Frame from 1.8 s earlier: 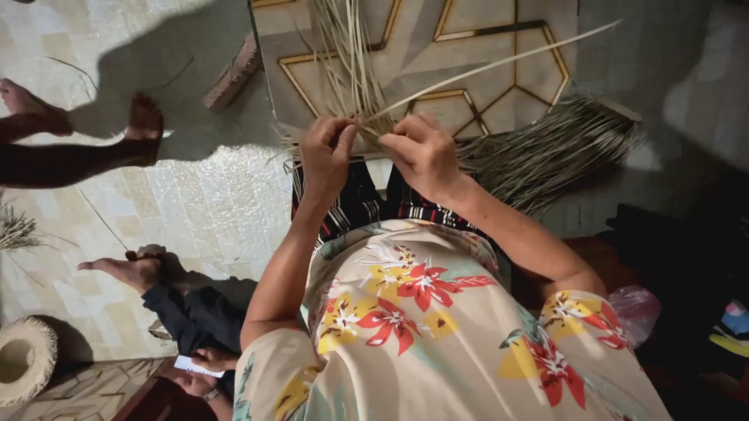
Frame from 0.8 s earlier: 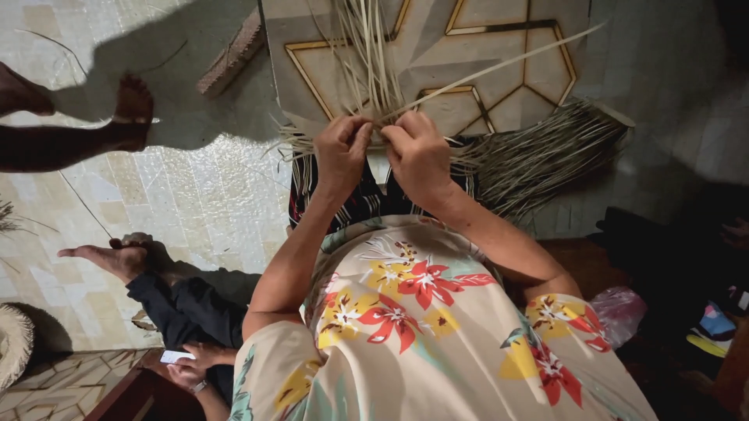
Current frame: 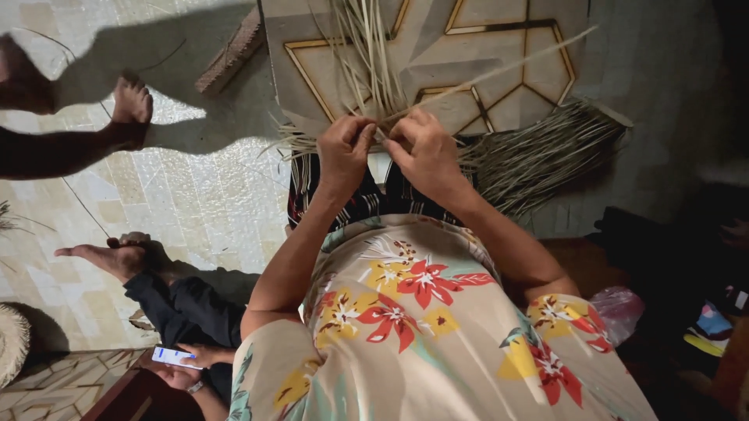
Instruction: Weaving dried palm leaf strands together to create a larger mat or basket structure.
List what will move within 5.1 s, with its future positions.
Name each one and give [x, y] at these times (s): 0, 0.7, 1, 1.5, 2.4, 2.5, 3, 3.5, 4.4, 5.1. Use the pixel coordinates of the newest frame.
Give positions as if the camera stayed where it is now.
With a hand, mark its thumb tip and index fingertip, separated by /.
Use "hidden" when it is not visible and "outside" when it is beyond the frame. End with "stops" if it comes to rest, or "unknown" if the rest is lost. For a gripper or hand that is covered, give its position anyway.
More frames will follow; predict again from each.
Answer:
left hand: [370, 122]/[373, 120] [374, 126]/[374, 125] [372, 126]/[375, 124] [367, 117]/[372, 122] [372, 112]/[376, 123] [376, 111]/[376, 123] [373, 110]/[368, 121] [385, 122]/[372, 131] [379, 108]/[371, 124] [384, 114]/[374, 127]
right hand: [389, 137]/[395, 140] [381, 120]/[375, 114] [377, 107]/[385, 114] [378, 138]/[382, 143] [397, 130]/[404, 132] [393, 138]/[396, 139] [395, 120]/[377, 108] [389, 104]/[401, 114] [391, 121]/[411, 125] [395, 135]/[411, 146]

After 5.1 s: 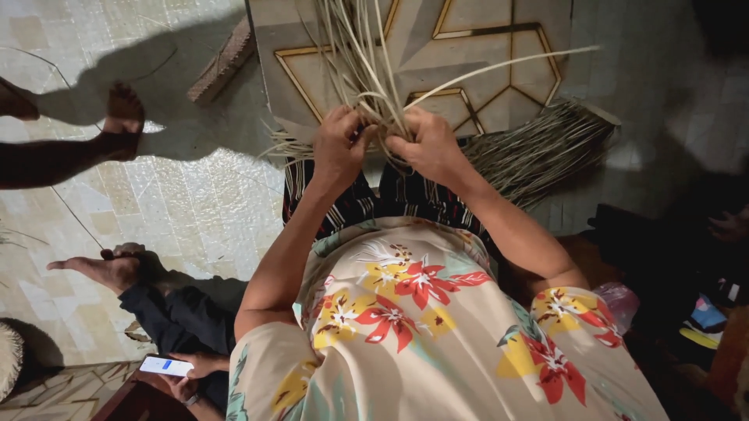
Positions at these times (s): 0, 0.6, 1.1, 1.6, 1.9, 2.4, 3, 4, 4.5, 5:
partly woven palm leaf piece: [383, 124] [387, 124] [384, 123] [378, 122] [379, 119] [371, 113] [387, 122] [386, 120] [377, 113] [375, 107]
left hand: [376, 119]/[366, 132] [379, 117]/[374, 124] [373, 114]/[366, 129] [373, 109]/[360, 130] [375, 123]/[370, 126] [376, 115]/[376, 117] [380, 105]/[369, 126] [375, 107]/[366, 123] [375, 127]/[370, 126] [367, 110]/[364, 128]
right hand: [387, 139]/[402, 149] [394, 134]/[412, 151] [390, 147]/[384, 151] [386, 124]/[368, 126] [391, 108]/[400, 117] [371, 123]/[383, 130] [402, 123]/[410, 127] [386, 142]/[387, 149] [387, 121]/[380, 115] [378, 105]/[394, 106]

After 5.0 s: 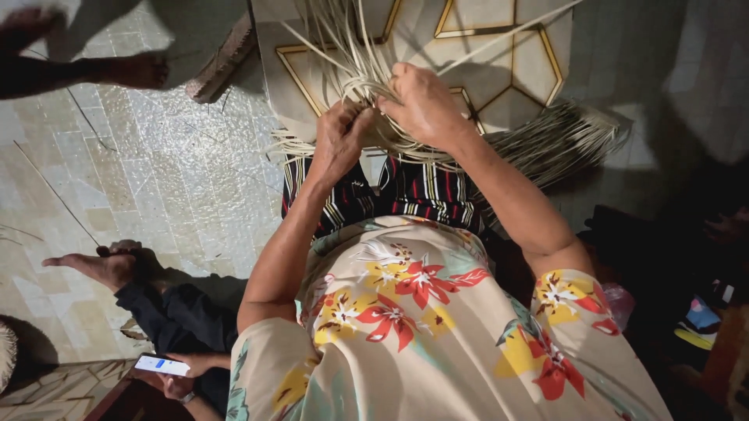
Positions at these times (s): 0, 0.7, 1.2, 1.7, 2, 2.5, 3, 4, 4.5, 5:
partly woven palm leaf piece: [377, 108] [373, 113] [380, 122] [380, 120] [377, 112] [378, 114] [382, 124] [379, 121] [381, 122] [370, 121]
left hand: [369, 111]/[366, 128] [370, 112]/[366, 127] [362, 115]/[363, 119] [370, 116]/[366, 126] [377, 120]/[371, 115] [379, 110]/[375, 119] [378, 116]/[373, 119] [354, 91]/[357, 92] unknown
right hand: [380, 106]/[396, 106] [369, 130]/[380, 127] [391, 144]/[410, 138] [378, 138]/[400, 147] [379, 118]/[382, 125] [384, 118]/[388, 101] [375, 139]/[413, 146] [397, 147]/[389, 138] [401, 140]/[389, 138] [390, 145]/[384, 135]

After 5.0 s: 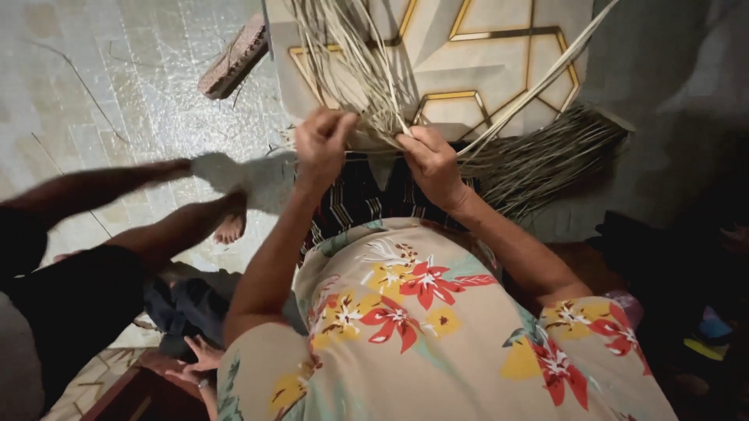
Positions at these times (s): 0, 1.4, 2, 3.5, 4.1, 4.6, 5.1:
partly woven palm leaf piece: [382, 122] [395, 123] [399, 115] [419, 108] [420, 116] [421, 117] [414, 109]
left hand: [360, 116]/[355, 124] [374, 125]/[370, 120] [385, 119]/[380, 116] [438, 138]/[415, 90] [403, 106]/[402, 114] [397, 106]/[406, 110] [385, 116]/[373, 111]
right hand: [401, 146]/[396, 136] [426, 118]/[426, 121] [395, 147]/[408, 94] [420, 127]/[422, 108] [432, 123]/[430, 100] [409, 152]/[423, 101] [414, 135]/[412, 115]

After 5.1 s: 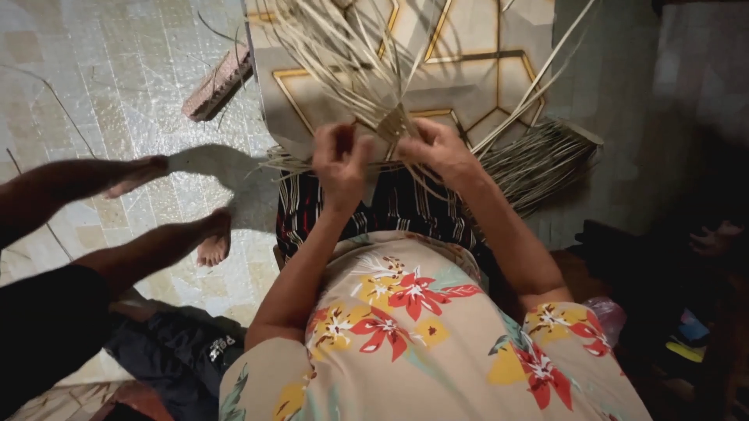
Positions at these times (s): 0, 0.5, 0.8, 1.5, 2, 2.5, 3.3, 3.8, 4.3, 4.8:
single palm leaf strand: hidden hidden hidden hidden [371, 186] [400, 170] [377, 195] [345, 182] [345, 175] [425, 176]
left hand: [365, 130]/[354, 126] [310, 164]/[306, 178] [327, 178]/[327, 188] [333, 177]/[333, 185] [371, 191]/[368, 194] [330, 153]/[334, 148] [366, 220]/[401, 198] [238, 92]/[238, 94] [204, 72]/[197, 75] [217, 76]/[158, 76]
right hand: [394, 147]/[391, 129] [396, 139]/[419, 101] [416, 138]/[416, 123] [405, 161]/[402, 159] [375, 191]/[375, 195] [477, 203]/[469, 206] [371, 250]/[375, 249] [434, 238]/[435, 237] [468, 239]/[466, 240] [443, 169]/[440, 162]

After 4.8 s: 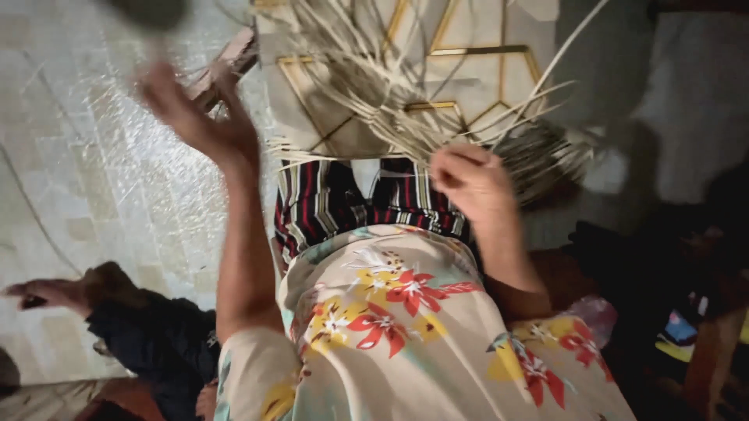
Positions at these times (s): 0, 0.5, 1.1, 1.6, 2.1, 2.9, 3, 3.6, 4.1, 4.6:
partly woven palm leaf piece: [398, 126] [398, 126] [398, 126] [398, 126] [398, 126] [398, 126] [398, 126] [383, 129] [372, 133] [376, 131]
single palm leaf strand: [428, 167] [398, 156] [397, 166] [358, 160] [390, 161] [380, 117] [384, 115] [409, 61] [396, 55] [400, 47]
left hand: [221, 57]/[161, 51] [403, 169]/[401, 159] [396, 168]/[394, 171] [282, 142]/[282, 134] [389, 168]/[388, 165] [362, 137]/[356, 147] [369, 132]/[364, 138] [373, 123]/[372, 128] [356, 123]/[356, 134] [356, 121]/[353, 125]
right hand: [447, 161]/[444, 154] [401, 156]/[410, 151] [399, 169]/[400, 168] [425, 169]/[427, 168] [394, 163]/[400, 169] [463, 81]/[466, 83] [418, 122]/[417, 115] [372, 120]/[373, 122] [359, 106]/[364, 122] [349, 111]/[356, 119]

